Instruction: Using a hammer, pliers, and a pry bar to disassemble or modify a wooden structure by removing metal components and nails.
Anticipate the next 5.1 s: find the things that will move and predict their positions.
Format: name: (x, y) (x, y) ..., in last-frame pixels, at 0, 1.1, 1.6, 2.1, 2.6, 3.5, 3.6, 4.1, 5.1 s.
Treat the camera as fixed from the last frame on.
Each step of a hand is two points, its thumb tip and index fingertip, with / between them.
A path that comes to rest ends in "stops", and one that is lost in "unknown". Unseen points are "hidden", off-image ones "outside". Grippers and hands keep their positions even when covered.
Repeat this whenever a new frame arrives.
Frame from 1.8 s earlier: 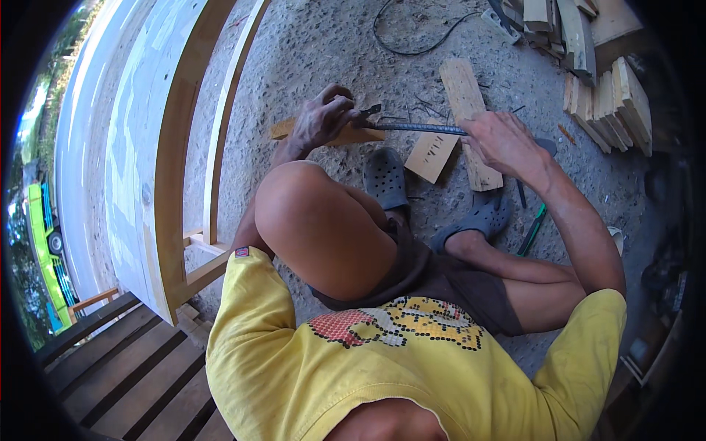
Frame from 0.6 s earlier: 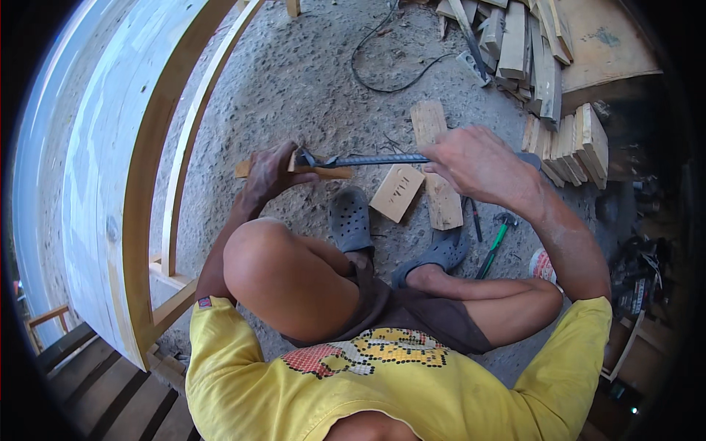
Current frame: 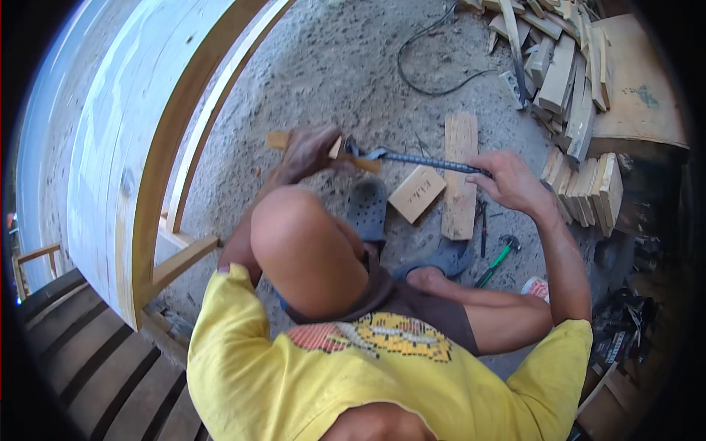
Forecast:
square wooden board: (335, 152) (377, 150) (367, 157) (346, 162) (343, 151) (336, 150) (340, 148) (365, 129) (625, 205)
rebar pry bar: (421, 161) (456, 171) (445, 215) (424, 212) (423, 204) (396, 216) (403, 212) (406, 178) (400, 200)
small metal bracket with nail: (375, 154) (417, 164) (405, 185) (378, 188) hidden hidden hidden hidden hidden
left hand: (349, 164)/(332, 134) (384, 167)/(372, 133) (370, 133)/(364, 128) (308, 139)/(314, 141) (305, 120)/(310, 123) (289, 131)/(298, 131) (286, 132)/(297, 132) (296, 123)/(296, 124) (268, 219)/(257, 207)
right hand: (474, 174)/(474, 168) (505, 187)/(503, 174) (487, 256)/(492, 246) (479, 266)/(489, 241) (478, 250)/(482, 234) (427, 258)/(429, 249) (432, 257)/(434, 249) (425, 194)/(425, 186) (627, 242)/(620, 228)

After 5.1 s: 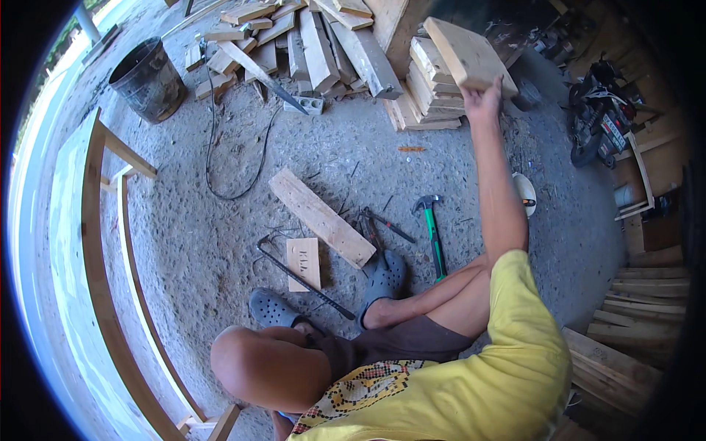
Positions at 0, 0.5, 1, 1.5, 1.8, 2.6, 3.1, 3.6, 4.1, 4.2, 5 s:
square wooden board: (469, 55) (450, 56) stops
small metal bracket with nail: hidden hidden (451, 188) (527, 351) hidden hidden hidden hidden hidden hidden hidden
square wooden board with dark streak and metal tabs: (249, 13) (249, 13) (249, 13) (249, 13) (249, 13) (249, 13) (249, 13) (245, 14) (248, 6) outside (295, 124)
left hand: (256, 365)/(243, 363) (230, 251)/(212, 225) (330, 157)/(328, 114) (301, 258)/(310, 237) (298, 252)/(310, 231) (225, 196)/(223, 197) (237, 152)/(222, 141) (237, 159)/(226, 149) (239, 160)/(228, 149) (238, 159)/(228, 149) (217, 160)/(236, 155)
right hand: (498, 78)/(483, 78) (273, 213)/(271, 193) (467, 192)/(454, 190) (526, 352)/(526, 350) (492, 381)/(491, 380) (487, 154)/(485, 144) (291, 61)/(290, 50) (238, 28)/(241, 18) (248, 7)/outside outside (335, 113)/(328, 114)

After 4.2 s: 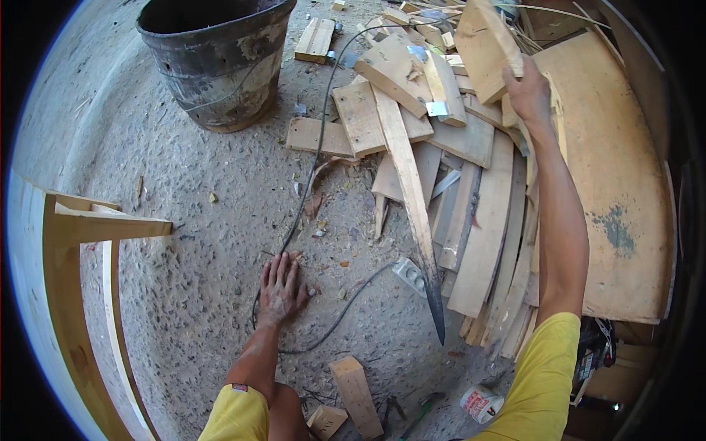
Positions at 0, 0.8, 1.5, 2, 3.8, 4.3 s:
square wooden board with dark streak and metal tabs: (487, 47) (412, 374) (352, 379) (350, 375) (362, 377) (365, 378)
green-handled claw hammer: (420, 415) (420, 415) (419, 407) (428, 433) outside outside
left hand: (302, 287)/(293, 261) (313, 392)/(324, 355) (343, 394)/(329, 383) (343, 390)/(327, 381) (355, 390)/(327, 383) (359, 392)/(329, 385)
right hand: (503, 73)/(514, 61) (456, 427)/(449, 407) (408, 403)/(424, 397) (422, 431)/(432, 421) (424, 438)/(419, 433) (420, 434)/(427, 423)

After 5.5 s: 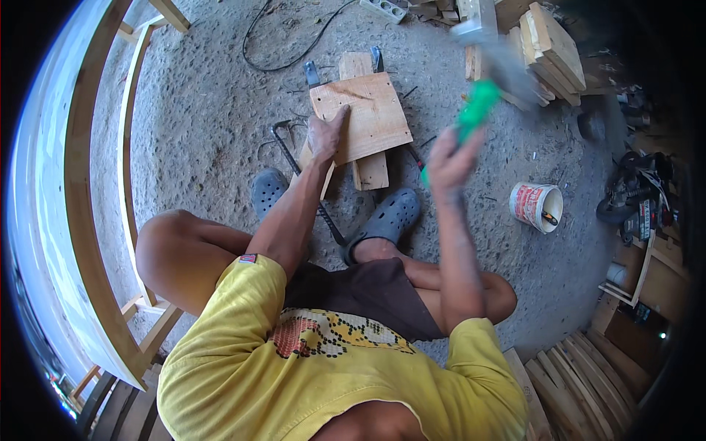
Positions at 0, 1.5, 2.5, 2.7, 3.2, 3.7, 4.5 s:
square wooden board with dark streak and metal tabs: (362, 116) (324, 82) (364, 114) (365, 114) (369, 114) (359, 99) (236, 113)
green-handled claw hammer: (463, 127) (435, 214) (470, 175) (422, 175) (414, 173) (457, 203) (447, 209)
left hand: (348, 108)/(325, 121) (333, 42)/(290, 43) (351, 115)/(332, 122) (352, 115)/(328, 120) (362, 116)/(331, 120) (325, 100)/(327, 112) (235, 105)/(218, 104)
right hand: (449, 129)/(481, 107) (429, 214)/(447, 202) (457, 171)/(491, 162) (419, 175)/(440, 161) (411, 173)/(431, 158) (460, 188)/(477, 185) (218, 199)/(219, 161)

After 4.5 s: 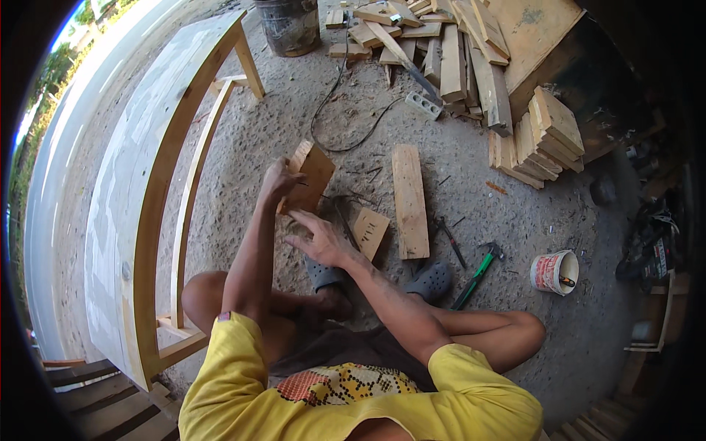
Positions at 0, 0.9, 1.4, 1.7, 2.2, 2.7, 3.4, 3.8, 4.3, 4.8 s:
rebar pry bar: (349, 232) (345, 223) (331, 215) (328, 211) (320, 210) (369, 225) (385, 210) (369, 231) (348, 215) (329, 207)
square wooden board with dark streak and metal tabs: (308, 179) (303, 190) (301, 189) (301, 188) (297, 186) (295, 173) (303, 193) (306, 188) stops
left hand: (310, 171)/(292, 168) (305, 167)/(290, 171) (300, 164)/(288, 169) (296, 161)/(286, 171) (286, 157)/(279, 162) (265, 163)/(271, 180) (273, 181)/(257, 184) (294, 186)/(283, 178) (309, 161)/(299, 165) (299, 154)/(290, 168)
right hand: (290, 240)/(295, 211) (382, 260)/(384, 253) (367, 251)/(369, 242) (364, 248)/(367, 241) (350, 245)/(357, 240) (388, 260)/(381, 271) (403, 249)/(394, 261) (396, 270)/(403, 272) (380, 252)/(391, 250) (358, 250)/(368, 248)

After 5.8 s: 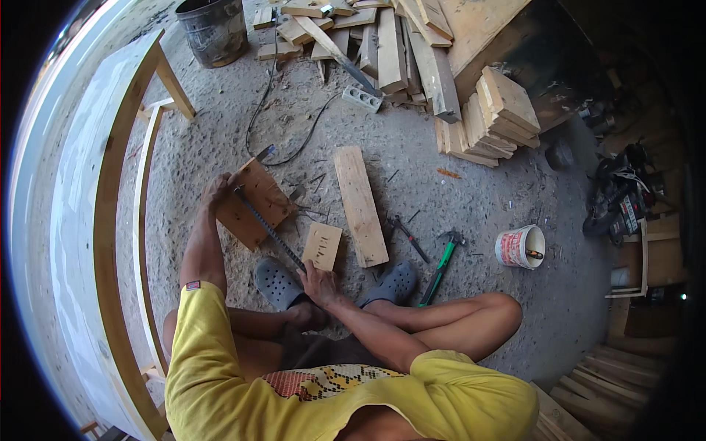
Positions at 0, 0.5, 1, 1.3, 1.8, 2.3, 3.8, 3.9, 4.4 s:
rebar pry bar: (272, 233) (267, 234) (270, 238) (313, 245) (438, 220) (435, 234) stops
square wooden board with dark streak and metal tabs: (254, 204) (251, 203) (248, 211) (239, 199) (248, 217) (242, 227) (248, 240) stops
long dark pliers with red bands: (408, 237) (408, 237) (408, 237) (408, 237) (408, 237) (400, 228) (366, 317) (355, 334) (330, 280)
left hand: (239, 174)/(233, 182) (235, 171)/(231, 178) (230, 187)/(223, 187) (237, 178)/(226, 177) (256, 208)/(250, 191) (274, 224)/(259, 213) (280, 235)/(278, 226) (278, 233)/(278, 223) (283, 239)/(281, 227)
right hand: (298, 272)/(306, 269) (291, 273)/(299, 269) (295, 274)/(302, 274) (332, 277)/(330, 287) (435, 233)/(435, 240) (391, 236)/(406, 225) (360, 306)/(347, 296) (355, 337)/(345, 322) (351, 303)/(344, 285)

